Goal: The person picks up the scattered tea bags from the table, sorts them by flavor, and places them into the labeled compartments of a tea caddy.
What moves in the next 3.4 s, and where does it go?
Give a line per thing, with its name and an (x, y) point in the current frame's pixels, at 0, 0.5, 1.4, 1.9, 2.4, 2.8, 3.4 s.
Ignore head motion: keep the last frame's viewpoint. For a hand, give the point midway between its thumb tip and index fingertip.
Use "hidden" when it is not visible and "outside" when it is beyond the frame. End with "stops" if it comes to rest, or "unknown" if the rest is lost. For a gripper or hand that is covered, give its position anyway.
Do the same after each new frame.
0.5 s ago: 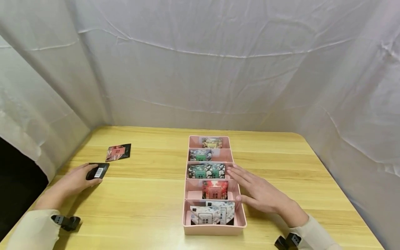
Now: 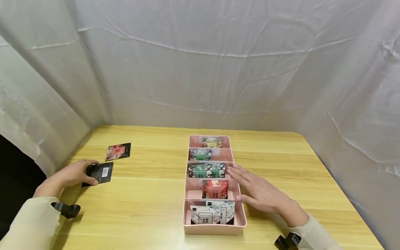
yellow and black tea bag: (99, 174) (105, 170) (128, 156) (141, 148) (149, 150) (156, 146) (171, 136)
left hand: (99, 173) (105, 167) (125, 153) (137, 149) (146, 140) (153, 135) (168, 125)

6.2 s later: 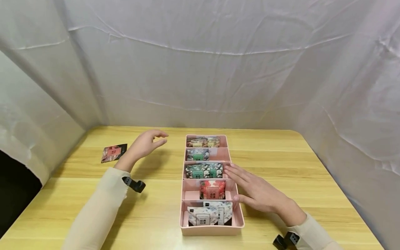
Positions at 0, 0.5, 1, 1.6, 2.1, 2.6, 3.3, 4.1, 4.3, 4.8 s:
red and black tea bag: (114, 153) (114, 153) (117, 151) (115, 152) (117, 153) (122, 146) (135, 139) (158, 143) (164, 146) (177, 153)
left hand: (169, 138) (148, 144) (128, 147) (114, 149) (115, 150) (115, 142) (128, 131) (153, 135) (159, 138) (173, 143)

